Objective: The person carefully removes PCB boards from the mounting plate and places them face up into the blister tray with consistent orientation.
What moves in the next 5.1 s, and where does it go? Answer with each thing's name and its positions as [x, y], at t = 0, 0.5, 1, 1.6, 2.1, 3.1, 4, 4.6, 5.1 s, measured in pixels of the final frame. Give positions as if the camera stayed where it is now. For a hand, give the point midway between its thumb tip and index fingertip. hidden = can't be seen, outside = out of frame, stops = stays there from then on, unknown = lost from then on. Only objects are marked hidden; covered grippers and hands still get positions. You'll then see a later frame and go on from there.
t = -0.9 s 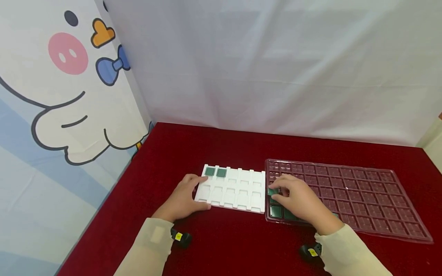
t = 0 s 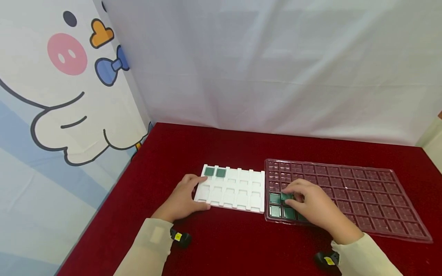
small square green PCB: [287, 196] [293, 197] [298, 196] [303, 197] [303, 199] stops
right hand: [277, 194] [284, 194] [288, 194] [293, 193] [293, 196] stops

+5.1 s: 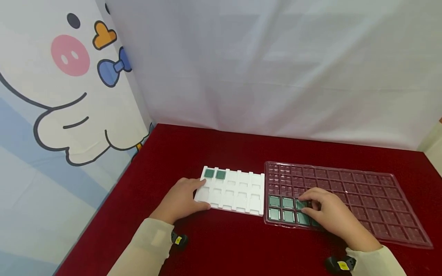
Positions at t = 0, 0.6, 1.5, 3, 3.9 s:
right hand: [292, 201] [289, 196] [266, 189] [234, 179] [220, 175]

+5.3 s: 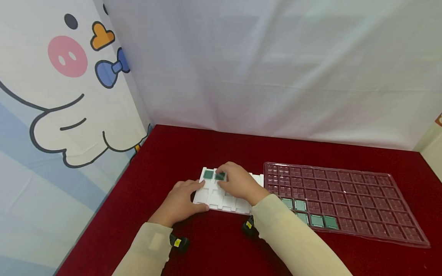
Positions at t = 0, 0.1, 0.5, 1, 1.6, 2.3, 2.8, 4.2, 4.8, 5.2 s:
small square green PCB: [220, 176] [220, 176] [220, 176] [220, 175] [220, 175] [225, 176] [227, 177] [250, 186] [255, 188] [259, 190]
right hand: [214, 176] [215, 175] [215, 175] [215, 174] [215, 174] [220, 175] [222, 176] [244, 185] [249, 188] [252, 190]

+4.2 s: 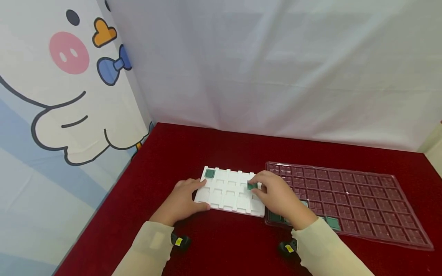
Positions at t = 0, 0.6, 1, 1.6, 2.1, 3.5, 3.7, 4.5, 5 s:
small square green PCB: [252, 186] [257, 188] [260, 190] [271, 190] [279, 194] [296, 197] [298, 197] [308, 200] [312, 202]
right hand: [246, 184] [250, 187] [254, 190] [264, 189] [270, 191] [288, 195] [290, 195] [299, 198] [303, 200]

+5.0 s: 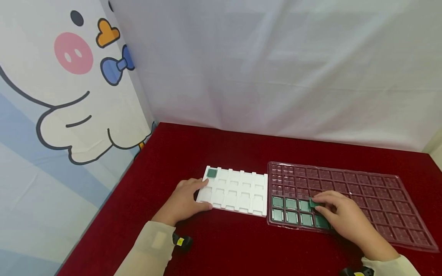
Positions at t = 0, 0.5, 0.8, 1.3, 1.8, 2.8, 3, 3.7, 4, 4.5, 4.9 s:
right hand: [305, 200] [306, 201] [306, 201] [308, 203] [308, 204] [308, 202] [308, 202] [305, 199] [303, 197] [296, 193] [287, 190]

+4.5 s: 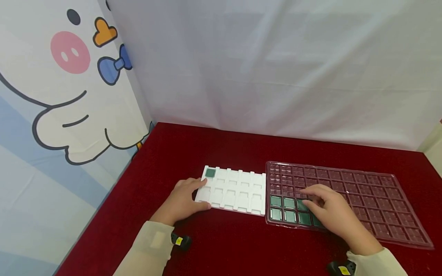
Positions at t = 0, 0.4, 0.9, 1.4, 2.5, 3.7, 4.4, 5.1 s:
right hand: [294, 193] [285, 189] [269, 184] [256, 182] [234, 180] [218, 176] [208, 174] [208, 172]

